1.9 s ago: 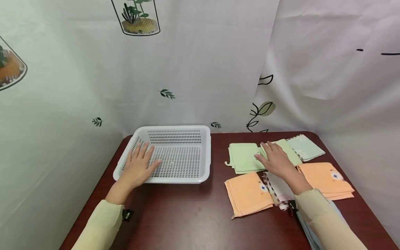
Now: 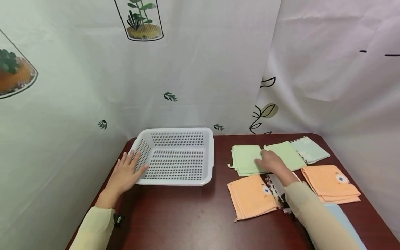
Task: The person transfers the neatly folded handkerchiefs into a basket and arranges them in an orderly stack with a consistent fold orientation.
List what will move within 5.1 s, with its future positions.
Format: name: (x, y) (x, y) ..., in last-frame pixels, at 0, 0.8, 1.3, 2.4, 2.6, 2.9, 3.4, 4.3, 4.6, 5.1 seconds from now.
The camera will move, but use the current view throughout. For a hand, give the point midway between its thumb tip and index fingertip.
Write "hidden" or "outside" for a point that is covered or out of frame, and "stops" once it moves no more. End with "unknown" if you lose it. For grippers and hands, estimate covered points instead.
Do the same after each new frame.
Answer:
light green folded handkerchief: (248, 160) (248, 160) (248, 159) (248, 153) (248, 152) (247, 149) (242, 143) (231, 134) (225, 130) (214, 128)
right hand: (258, 157) (260, 162) (259, 163) (254, 146) (254, 143) (251, 140) (247, 134) (236, 124) (230, 122) (218, 120)

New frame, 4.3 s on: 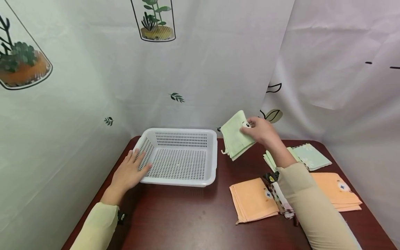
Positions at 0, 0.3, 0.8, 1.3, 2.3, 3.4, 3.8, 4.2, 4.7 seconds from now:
light green folded handkerchief: (237, 135) (231, 132) (220, 129) (208, 132) (189, 142) (179, 153) (180, 156) (186, 161) (186, 161)
right hand: (242, 127) (235, 124) (224, 122) (211, 125) (193, 134) (179, 149) (186, 150) (190, 148) (194, 142)

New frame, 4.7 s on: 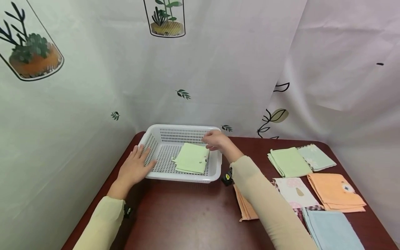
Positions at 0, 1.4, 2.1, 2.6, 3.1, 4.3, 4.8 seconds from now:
right hand: (200, 139) (224, 134) (239, 140) (250, 147) (259, 156) (270, 176) (270, 179)

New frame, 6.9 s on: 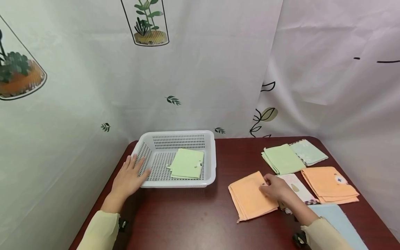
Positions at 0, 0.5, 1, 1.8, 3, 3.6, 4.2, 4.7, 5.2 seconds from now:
orange folded handkerchief: (252, 196) (253, 194) (253, 191) (253, 183) (247, 169) (243, 157) (239, 149) (233, 144) (226, 140)
right hand: (262, 188) (258, 183) (256, 181) (253, 174) (249, 159) (246, 146) (242, 138) (236, 133) (228, 130)

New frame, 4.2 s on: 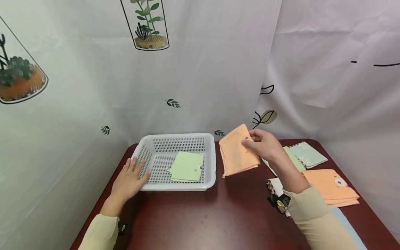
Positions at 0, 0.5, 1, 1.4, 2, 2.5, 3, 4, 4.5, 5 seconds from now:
orange folded handkerchief: (239, 151) (232, 146) (226, 143) (220, 142) (213, 143) (206, 144) (200, 148) (193, 150) (186, 152) (180, 155)
right hand: (242, 140) (236, 136) (228, 133) (222, 132) (215, 133) (208, 136) (201, 139) (194, 142) (188, 143) (182, 147)

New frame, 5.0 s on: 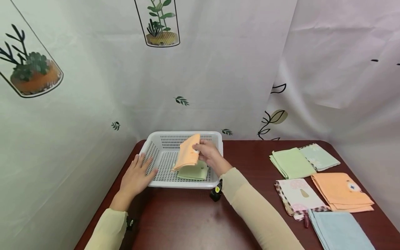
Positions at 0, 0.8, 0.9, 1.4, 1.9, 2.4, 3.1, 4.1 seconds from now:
orange folded handkerchief: (188, 153) (190, 158) (190, 159) (194, 164) stops
right hand: (190, 145) (193, 152) (194, 151) (201, 140) (205, 139) (214, 139) (224, 138) (249, 141)

